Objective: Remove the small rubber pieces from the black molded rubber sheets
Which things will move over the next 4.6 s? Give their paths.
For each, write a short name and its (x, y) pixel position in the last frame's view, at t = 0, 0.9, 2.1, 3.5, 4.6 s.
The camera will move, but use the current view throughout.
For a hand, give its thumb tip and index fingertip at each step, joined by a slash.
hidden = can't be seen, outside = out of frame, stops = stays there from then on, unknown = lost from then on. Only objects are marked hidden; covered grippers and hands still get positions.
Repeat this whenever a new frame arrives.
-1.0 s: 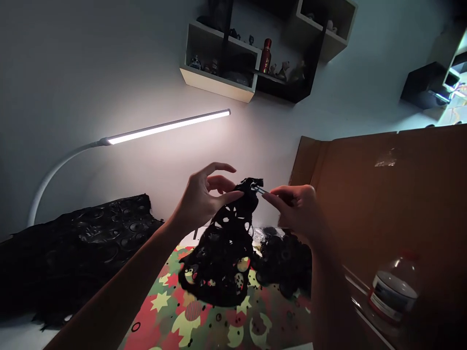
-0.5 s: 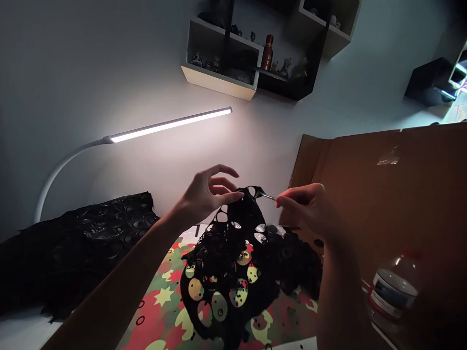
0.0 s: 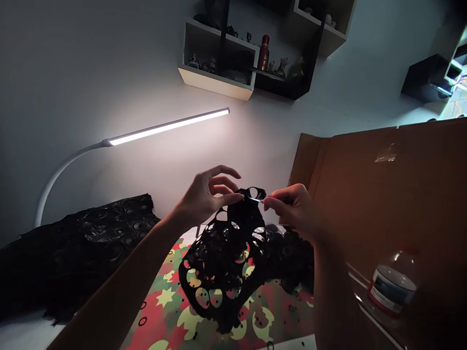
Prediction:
metal tweezers: (259, 201) (261, 197) (253, 190) (262, 193) (262, 190)
left hand: (247, 199)/(239, 180) (253, 200)/(243, 179) (250, 203)/(226, 181) (258, 211)/(251, 171) (234, 181)/(224, 149)
right hand: (259, 204)/(267, 215) (262, 199)/(267, 211) (251, 188)/(259, 204) (261, 197)/(263, 205) (262, 195)/(266, 204)

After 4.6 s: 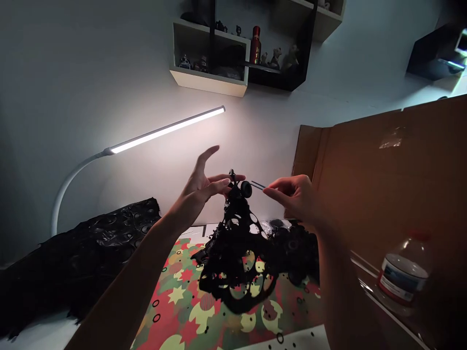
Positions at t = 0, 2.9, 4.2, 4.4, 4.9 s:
black perforated rubber sheet: (235, 249) hidden (228, 243) (228, 237) (241, 251)
metal tweezers: (260, 187) hidden (248, 209) (249, 207) (261, 194)
right hand: (260, 192)/(266, 200) (309, 208)/(322, 220) (250, 210)/(256, 217) (250, 209)/(257, 215) (263, 195)/(265, 203)

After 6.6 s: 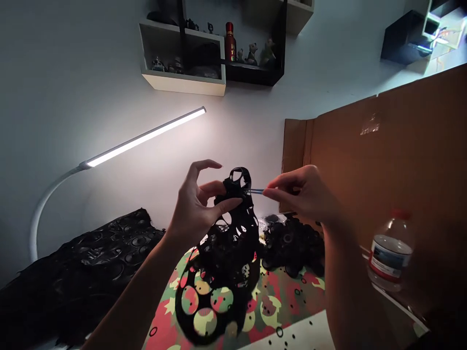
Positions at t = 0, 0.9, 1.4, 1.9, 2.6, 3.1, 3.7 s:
black perforated rubber sheet: (224, 255) (228, 245) (228, 248) (224, 248) (224, 239) (216, 254) (216, 241)
metal tweezers: (258, 192) (256, 190) (252, 192) (251, 192) (233, 184) (233, 187) (234, 192)
left hand: (244, 201)/(220, 171) (242, 197)/(219, 168) (240, 196)/(219, 169) (239, 195)/(219, 170) (232, 190)/(208, 178) (230, 193)/(217, 177) (234, 197)/(213, 168)
right hand: (260, 197)/(269, 201) (259, 193)/(265, 200) (254, 195)/(262, 200) (253, 198)/(262, 203) (234, 184)/(245, 200) (231, 186)/(246, 199) (232, 197)/(244, 202)

